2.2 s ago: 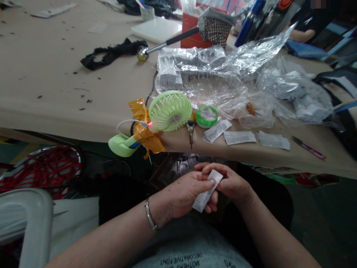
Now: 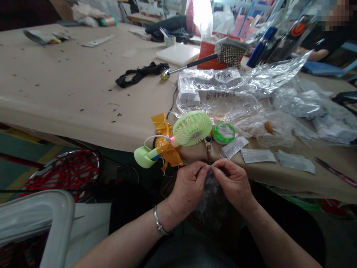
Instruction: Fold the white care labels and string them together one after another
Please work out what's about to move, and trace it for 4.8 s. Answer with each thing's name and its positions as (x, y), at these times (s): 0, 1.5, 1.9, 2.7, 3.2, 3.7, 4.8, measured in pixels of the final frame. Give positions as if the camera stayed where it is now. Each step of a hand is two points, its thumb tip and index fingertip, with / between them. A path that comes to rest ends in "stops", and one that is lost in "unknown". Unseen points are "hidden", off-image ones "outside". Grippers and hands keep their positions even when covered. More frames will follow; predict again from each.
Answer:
white care label: hidden (236, 153) (231, 177) (232, 192) (230, 196) (228, 196) (221, 196)
white care label: hidden hidden hidden (244, 182) (230, 195) hidden hidden
left hand: (208, 168)/(212, 173) (219, 183)/(222, 188) (237, 174)/(238, 176) (239, 182)/(245, 186) (243, 186)/(245, 188) (234, 184)/(236, 187) (230, 186)/(230, 189)
right hand: (213, 169)/(212, 171) (238, 166)/(234, 166) (243, 192)/(236, 185) (250, 192)/(245, 190) (235, 203)/(229, 205) (280, 174)/(295, 160) (226, 206)/(219, 207)

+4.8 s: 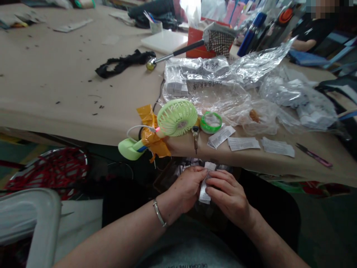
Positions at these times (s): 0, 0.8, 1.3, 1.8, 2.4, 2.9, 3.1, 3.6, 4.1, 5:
white care label: (207, 183) (211, 191) (209, 191) (203, 187) (195, 177) (195, 161) (195, 161) (196, 160) hidden hidden
left hand: (216, 173)/(215, 175) (219, 178)/(223, 186) (220, 180)/(221, 189) (213, 175)/(215, 181) (201, 170)/(205, 178) (195, 159)/(199, 162) (194, 158)/(199, 162) (194, 156)/(198, 162) (195, 165)/(199, 164) (221, 159)/(221, 161)
right hand: (212, 192)/(205, 193) (218, 181)/(212, 168) (216, 183)/(210, 170) (215, 177)/(211, 163) (202, 166)/(203, 170) (200, 158)/(199, 162) (200, 157)/(199, 161) (200, 155)/(199, 158) (214, 159)/(210, 153) (221, 181)/(214, 180)

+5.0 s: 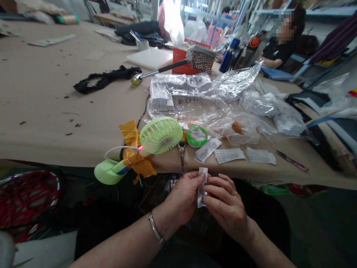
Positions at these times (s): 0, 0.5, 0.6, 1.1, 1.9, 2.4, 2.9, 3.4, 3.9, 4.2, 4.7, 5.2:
white care label: (202, 187) (201, 195) (202, 195) (203, 196) (202, 199) (203, 201) (197, 202) (197, 204) (199, 217) (196, 213) (189, 208) (183, 189)
white care label: hidden (226, 162) (227, 162) (204, 196) hidden hidden hidden hidden hidden hidden hidden hidden
white care label: hidden hidden hidden hidden (261, 156) (240, 177) (197, 202) hidden hidden hidden hidden hidden
left hand: (209, 174)/(209, 177) (208, 180)/(212, 182) (209, 180)/(213, 182) (212, 182)/(212, 185) (209, 184)/(212, 187) (209, 186)/(213, 189) (205, 186)/(204, 189) (204, 188)/(209, 190) (211, 203)/(214, 209) (208, 198)/(208, 208) (199, 193)/(202, 200) (188, 189)/(191, 198)
right hand: (210, 199)/(203, 199) (227, 169)/(223, 165) (230, 168)/(226, 165) (206, 204)/(200, 207) (252, 170)/(252, 159) (243, 190)/(240, 187) (200, 210)/(192, 212) (210, 199)/(209, 187) (207, 206)/(199, 198) (201, 200)/(195, 182) (200, 189)/(197, 183) (188, 184)/(189, 188)

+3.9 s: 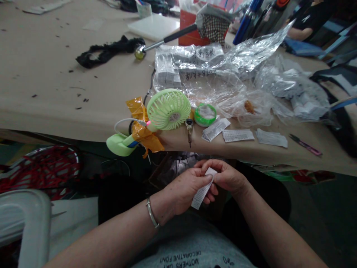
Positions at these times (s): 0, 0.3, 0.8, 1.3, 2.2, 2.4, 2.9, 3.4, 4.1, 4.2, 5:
white care label: (204, 188) (201, 185) (194, 181) (189, 164) (189, 155) (189, 155) (187, 164) hidden hidden hidden hidden
white care label: hidden hidden hidden hidden hidden hidden hidden hidden (216, 133) (215, 139) (207, 170)
left hand: (216, 177)/(218, 183) (214, 173)/(213, 182) (204, 168)/(207, 174) (194, 164)/(197, 172) (188, 151)/(192, 157) (187, 150)/(191, 157) (186, 158)/(190, 166) (182, 169)/(186, 168) (203, 167)/(206, 171) (208, 159)/(212, 165) (214, 160)/(216, 162)
right hand: (212, 180)/(204, 172) (206, 174)/(201, 159) (205, 165)/(203, 160) (194, 160)/(195, 163) (193, 150)/(193, 153) (193, 150)/(192, 153) (196, 159)/(195, 157) (208, 124)/(207, 115) (217, 144)/(213, 145) (218, 151)/(214, 151) (237, 149)/(233, 145)

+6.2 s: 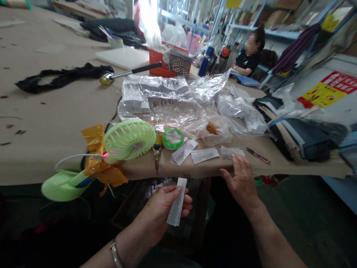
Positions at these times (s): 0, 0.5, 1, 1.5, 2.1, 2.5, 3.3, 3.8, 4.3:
white care label: (177, 202) (179, 204) (171, 204) (171, 205) (176, 219) (169, 211) (159, 205) (156, 186) (157, 183)
white care label: hidden (226, 164) (171, 204) hidden hidden hidden hidden hidden hidden
left hand: (185, 188)/(187, 191) (186, 190)/(189, 194) (179, 194)/(179, 193) (178, 190)/(181, 193) (186, 206)/(188, 213) (178, 198)/(180, 207) (165, 196)/(169, 205) (155, 184)/(160, 186) (154, 181)/(159, 186)
right hand: (221, 171)/(228, 155) (229, 174)/(227, 170) (177, 213)/(169, 214) (182, 208)/(179, 197) (183, 211)/(178, 204) (179, 201)/(174, 183) (166, 188)/(167, 191) (161, 182)/(160, 185) (161, 178)/(160, 182)

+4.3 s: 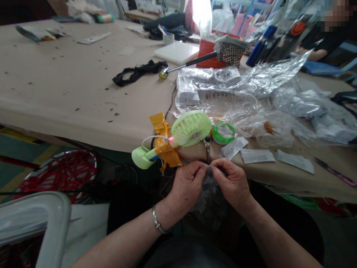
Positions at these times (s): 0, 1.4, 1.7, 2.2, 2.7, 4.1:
white care label: hidden (229, 180) (228, 187) (230, 190) (234, 193) (228, 196)
white care label: hidden hidden hidden (260, 160) (235, 191) hidden
left hand: (206, 168)/(210, 174) (231, 171)/(237, 179) (235, 177)/(238, 179) (236, 179)/(241, 183) (249, 184)/(250, 185) (241, 186)/(240, 186)
right hand: (212, 168)/(211, 171) (234, 194)/(228, 194) (250, 176)/(252, 161) (262, 170)/(258, 166) (236, 199)/(230, 200) (236, 205)/(229, 206)

